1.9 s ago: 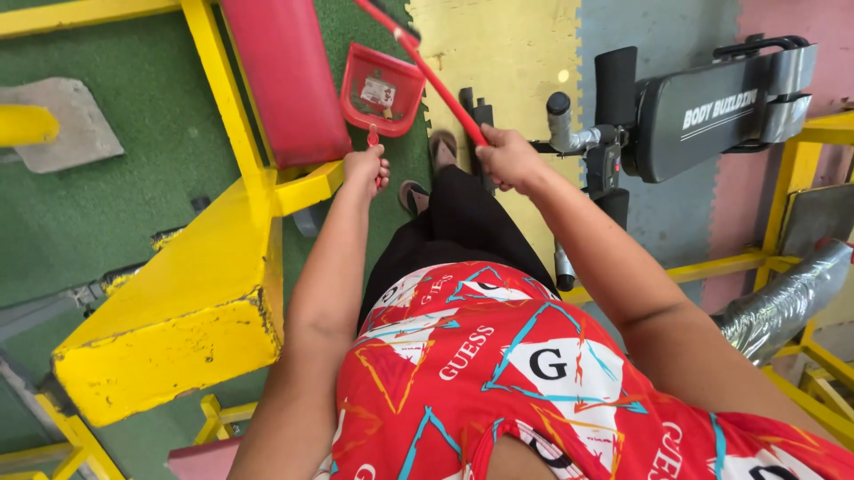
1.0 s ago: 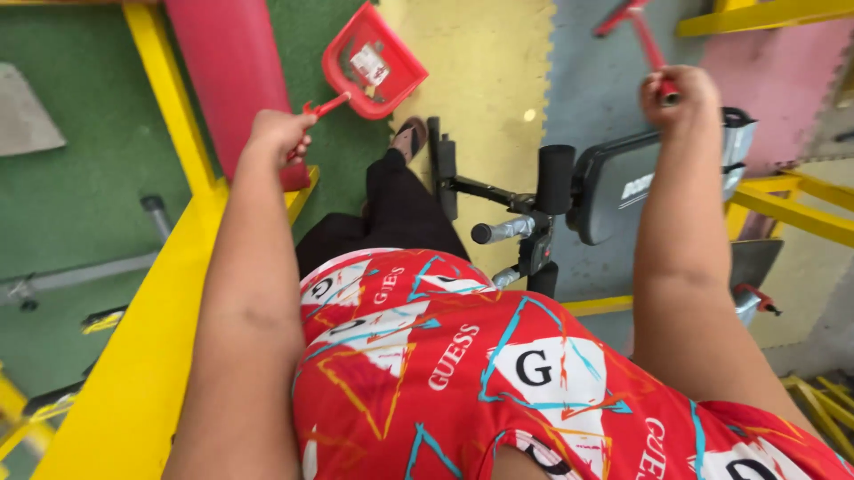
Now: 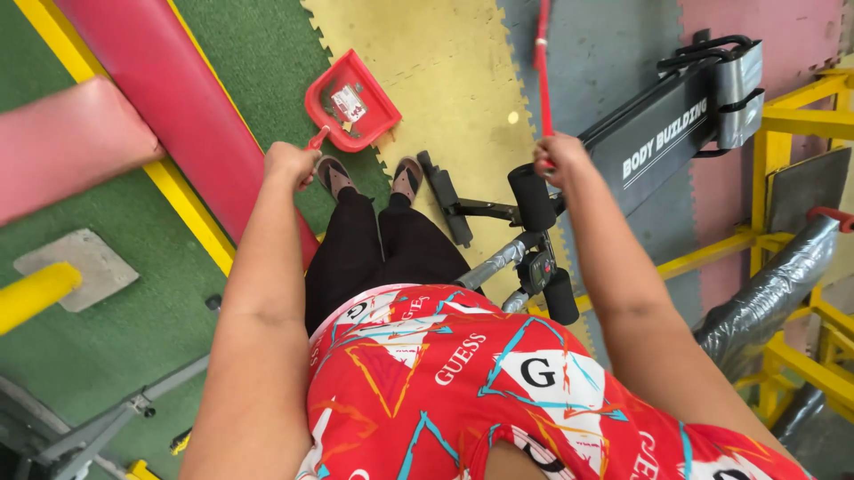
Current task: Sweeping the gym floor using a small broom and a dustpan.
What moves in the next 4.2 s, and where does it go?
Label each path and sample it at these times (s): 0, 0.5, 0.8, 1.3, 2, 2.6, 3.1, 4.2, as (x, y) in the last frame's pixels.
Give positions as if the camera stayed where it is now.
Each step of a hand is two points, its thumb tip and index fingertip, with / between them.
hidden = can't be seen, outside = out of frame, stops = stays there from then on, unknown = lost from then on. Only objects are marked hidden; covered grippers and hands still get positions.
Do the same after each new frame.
red long-handled dustpan: (350, 107) (345, 77) outside outside outside outside outside outside
small red broom with black bristles: (542, 64) (406, 115) (520, 30) (335, 5) outside outside outside outside
left hand: (318, 153)/(311, 168) (293, 92)/(281, 107) (232, 34)/(228, 39) outside outside outside outside outside
right hand: (536, 143)/(536, 137) (472, 193)/(464, 174) (513, 117)/(519, 100) (314, 103)/(324, 98) (509, 0)/outside (534, 30)/(530, 21) (528, 40)/(529, 39) (458, 8)/(467, 3)

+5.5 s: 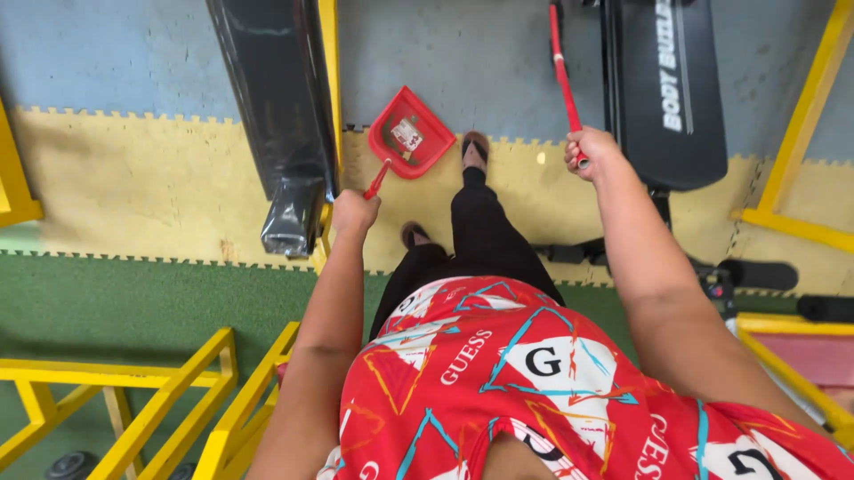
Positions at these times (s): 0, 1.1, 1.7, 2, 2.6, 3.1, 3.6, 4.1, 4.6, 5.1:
red long-handled dustpan: (407, 136) (408, 105) (377, 127) (362, 120) (351, 106) (348, 119) (350, 124) (364, 192) (383, 282) (383, 313)
small red broom with black bristles: (562, 77) (532, 36) (421, 75) outside (396, 6) (390, 77) outside (380, 74) (397, 201) (385, 206)
left hand: (377, 197)/(368, 196) (399, 177)/(391, 180) (382, 207)/(374, 212) (377, 193)/(374, 199) (378, 164)/(375, 173) (378, 161)/(379, 172) (385, 167)/(385, 177) (410, 253)/(405, 256) (422, 321)/(421, 324) (427, 352)/(425, 349)
right hand: (566, 138)/(566, 131) (534, 106)/(533, 101) (495, 146)/(488, 116) (458, 60)/(450, 44) (497, 21)/(478, 11) (480, 59)/(459, 53) (463, 46)/(463, 44) (463, 36)/(453, 36) (451, 213)/(449, 213) (444, 185)/(440, 182)

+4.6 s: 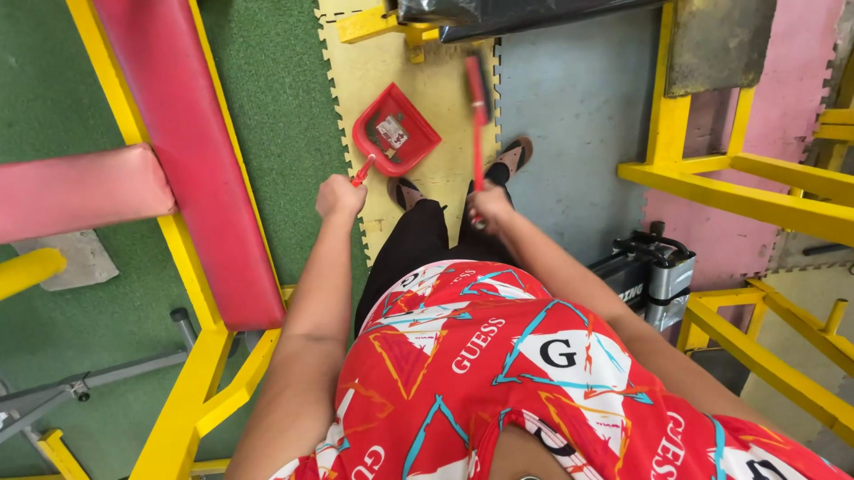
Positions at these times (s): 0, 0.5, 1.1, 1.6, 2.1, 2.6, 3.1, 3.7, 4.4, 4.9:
red long-handled dustpan: (392, 133) (354, 140) (293, 153) (245, 86) (211, 20) (202, 18) (194, 97) (186, 132) (193, 168) (195, 170)
small red broom with black bristles: (479, 131) (494, 125) (301, 145) outside outside outside outside (198, 38) (210, 151) outside
left hand: (360, 189)/(352, 188) (322, 202)/(320, 199) (276, 212)/(272, 212) (255, 172)/(249, 172) (222, 102)/(215, 104) (200, 115)/(194, 113) (208, 189)/(202, 192) (197, 216)/(192, 217) (199, 238)/(197, 239) (208, 242)/(204, 244)
right hand: (478, 192)/(476, 189) (532, 187)/(531, 181) (376, 192)/(375, 177) outside outside outside outside (279, 48)/(278, 37) (267, 165)/(267, 151) (260, 55)/(258, 44)

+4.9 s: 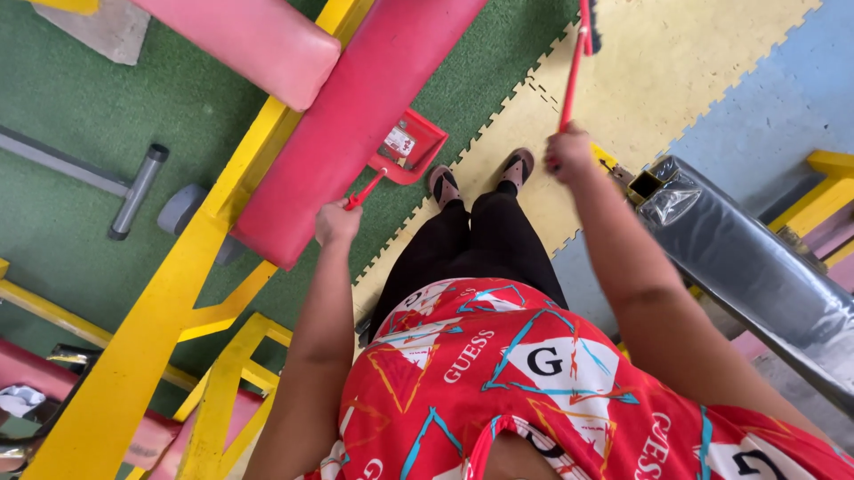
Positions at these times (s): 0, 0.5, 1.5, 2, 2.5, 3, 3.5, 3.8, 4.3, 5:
red long-handled dustpan: (402, 148) (404, 150) (404, 159) (518, 70) outside outside outside outside outside outside
small red broom with black bristles: (578, 56) (466, 156) (468, 163) (721, 78) (847, 139) (847, 153) (667, 76) (671, 24) (801, 145) (768, 77)
left hand: (359, 209)/(346, 201) (367, 215)/(361, 222) (343, 229)/(339, 229) (437, 146)/(429, 144) (564, 3)/outside outside outside outside outside outside
right hand: (546, 143)/(551, 135) (539, 200)/(530, 191) (524, 218)/(514, 198) (716, 153)/(718, 154) (851, 167)/(850, 173) (832, 198)/(840, 205) (611, 135)/(607, 133) (663, 157)/(656, 142) (751, 181)/(756, 180) (700, 112)/(699, 115)

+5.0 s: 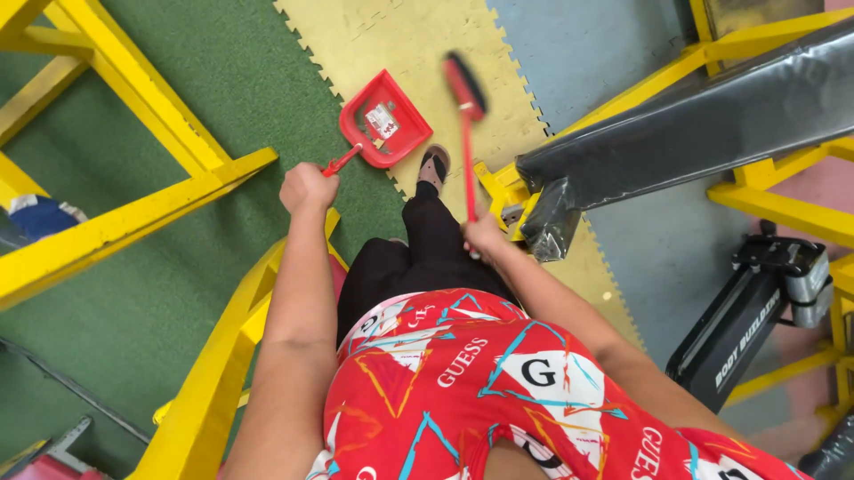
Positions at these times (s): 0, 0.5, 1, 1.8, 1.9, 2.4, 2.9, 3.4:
red long-handled dustpan: (382, 123) (396, 91) (393, 42) outside outside outside outside outside
small red broom with black bristles: (467, 133) (584, 45) (471, 68) (628, 23) (561, 2) outside outside outside
left hand: (332, 178)/(324, 172) (326, 147)/(313, 143) (328, 85)/(316, 84) outside outside outside outside outside
right hand: (470, 222)/(476, 200) (599, 145)/(602, 123) (472, 161)/(472, 147) (586, 67)/(588, 69) (522, 66)/(521, 63) outside outside outside

